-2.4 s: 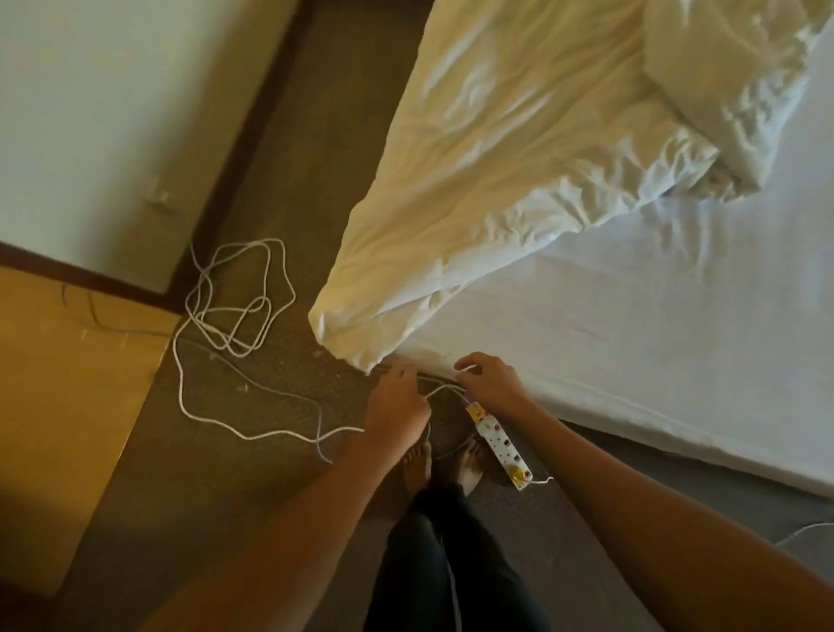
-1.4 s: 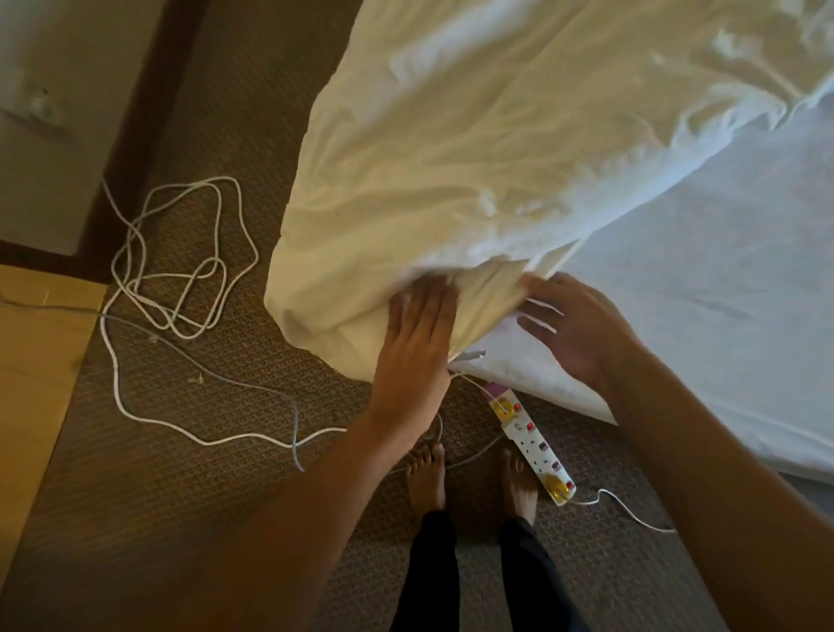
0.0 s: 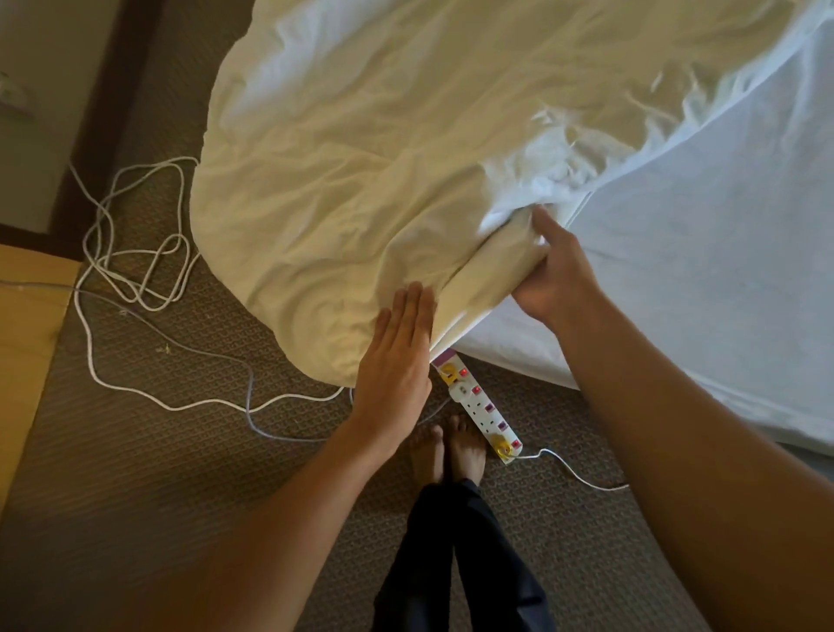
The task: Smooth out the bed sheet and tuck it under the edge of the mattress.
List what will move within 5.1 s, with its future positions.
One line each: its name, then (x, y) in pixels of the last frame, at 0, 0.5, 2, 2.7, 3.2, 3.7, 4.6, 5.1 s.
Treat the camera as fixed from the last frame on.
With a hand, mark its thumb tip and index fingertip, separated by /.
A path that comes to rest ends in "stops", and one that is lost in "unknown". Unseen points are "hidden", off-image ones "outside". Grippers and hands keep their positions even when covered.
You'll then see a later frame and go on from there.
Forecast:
cream white duvet: (417, 143) (472, 162) (696, 227) (781, 228) outside outside outside outside
left hand: (405, 362)/(422, 291) (509, 389)/(509, 307) (641, 416)/(668, 349) (638, 420)/(673, 339) (794, 415)/outside (775, 443)/(819, 367) outside outside
right hand: (528, 209)/(512, 219) (593, 315)/(575, 318) (732, 339)/(729, 340) outside outside outside outside outside

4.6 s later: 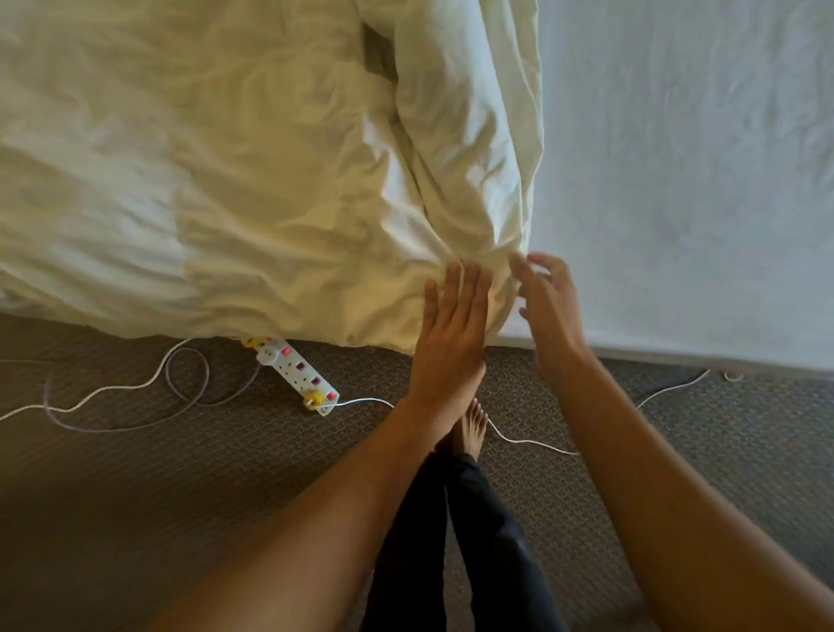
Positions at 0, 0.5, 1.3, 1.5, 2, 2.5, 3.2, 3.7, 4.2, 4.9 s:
cream white duvet: (287, 163) (294, 169) (380, 170) (371, 176) (430, 177) (454, 186) (440, 206) (525, 188) (524, 187) (594, 180)
left hand: (454, 343)/(479, 272) (463, 359)/(475, 282) (585, 360)/(603, 299) (581, 364)/(596, 303) (590, 377)/(602, 303) (692, 336)/(705, 270) (668, 374)/(675, 312) (771, 368)/(792, 305) (809, 352)/(819, 291) outside
right hand: (510, 247)/(516, 259) (564, 139)/(553, 184) (677, 273)/(649, 297) (648, 185)/(633, 225) (829, 223)/(788, 246) (802, 302)/(760, 321) (793, 167)/(749, 198) outside outside outside/(789, 370)

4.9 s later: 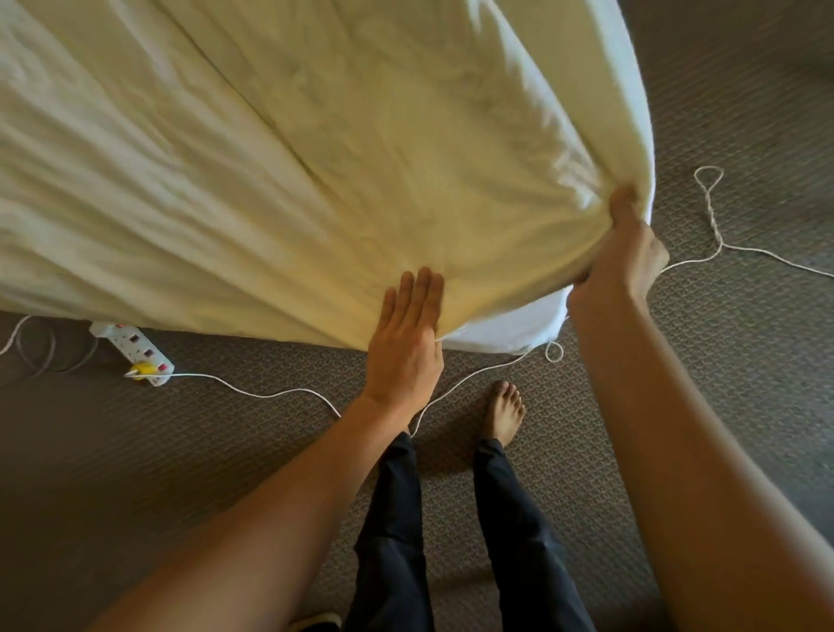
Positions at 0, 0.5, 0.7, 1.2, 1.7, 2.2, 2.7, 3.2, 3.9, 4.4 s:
cream white duvet: (326, 156) (336, 173) (339, 172) (358, 173) (371, 185) (331, 178) (253, 46) stops
left hand: (429, 325)/(430, 278) (504, 287)/(511, 233) (485, 337)/(500, 293) (479, 348)/(501, 295) (446, 432)/(475, 382) (468, 453)/(469, 399) (746, 366)/(736, 328) outside outside outside
right hand: (563, 333)/(530, 346) (560, 275)/(546, 295) (555, 255)/(551, 269) (622, 231)/(604, 249) (620, 356)/(595, 375) (593, 376)/(615, 382) outside outside outside outside

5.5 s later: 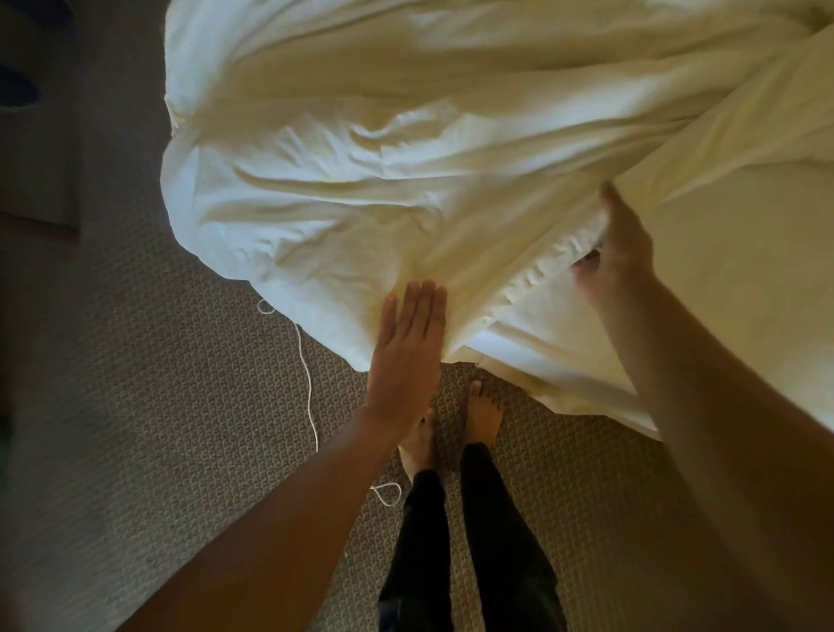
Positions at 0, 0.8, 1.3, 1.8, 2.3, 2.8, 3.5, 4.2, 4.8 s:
cream white duvet: (443, 130) (519, 170) (490, 184) (532, 204) (567, 217) (568, 209) (651, 208) (751, 260) (782, 269)
left hand: (415, 341)/(434, 290) (554, 368)/(531, 304) (489, 431)/(505, 374) (513, 442)/(528, 367) (658, 468)/(694, 407) (664, 496)/(663, 425) (832, 494)/outside outside outside
right hand: (595, 179)/(593, 205) (594, 361)/(582, 358) (684, 262)/(772, 257) (811, 402)/(796, 396) (790, 450)/(802, 445) outside outside outside outside

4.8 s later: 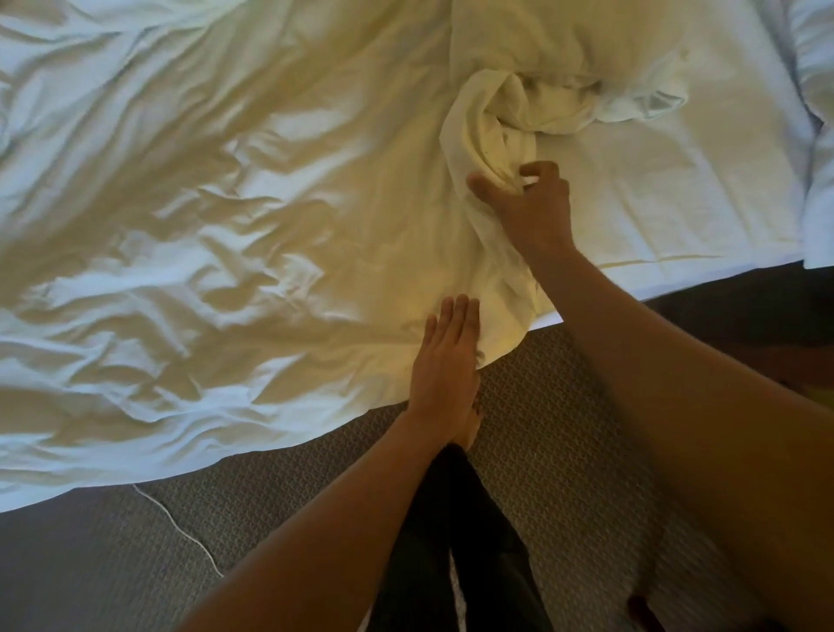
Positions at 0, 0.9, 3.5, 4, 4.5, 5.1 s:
cream white duvet: (261, 222) (376, 159) hidden outside outside outside
left hand: (461, 353)/(468, 297) (558, 298)/(574, 220) unknown
right hand: (468, 172)/(521, 168) (631, 212)/(636, 210) unknown

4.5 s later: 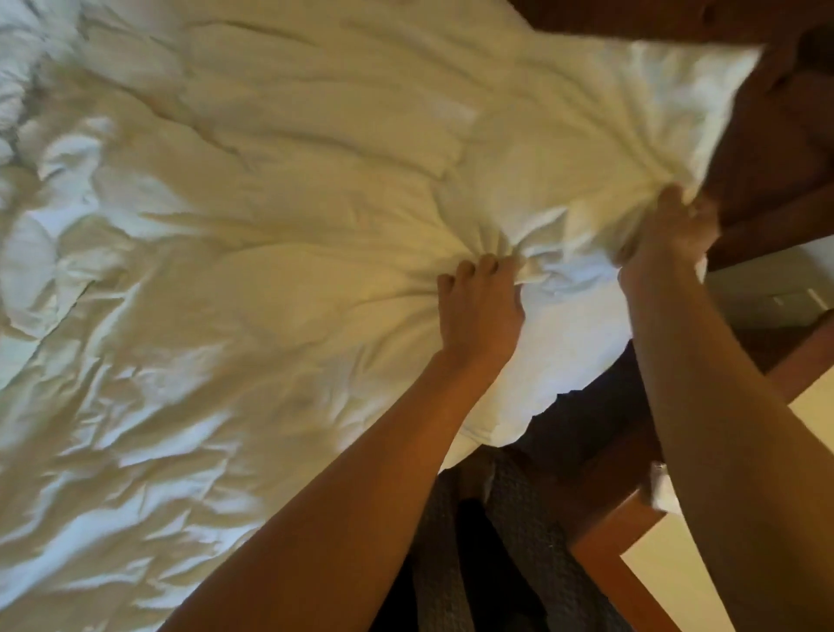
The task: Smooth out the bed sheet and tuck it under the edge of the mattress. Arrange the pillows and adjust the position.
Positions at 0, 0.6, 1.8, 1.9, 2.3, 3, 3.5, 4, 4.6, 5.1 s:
cream white duvet: (274, 261) (399, 223) (435, 239) (434, 239) (467, 237) (127, 310) stops
left hand: (511, 283)/(506, 259) (653, 346)/(661, 338) (628, 371)/(638, 362) (611, 329)/(622, 310) (614, 247)/(610, 241) (593, 305)/(607, 287) (231, 383)/(257, 358) outside outside outside
right hand: (661, 184)/(660, 192) (816, 237)/(799, 232) (725, 315)/(758, 315) (757, 304)/(759, 318) outside/(827, 316) (671, 316)/(683, 302) (367, 341)/(363, 313) outside outside outside

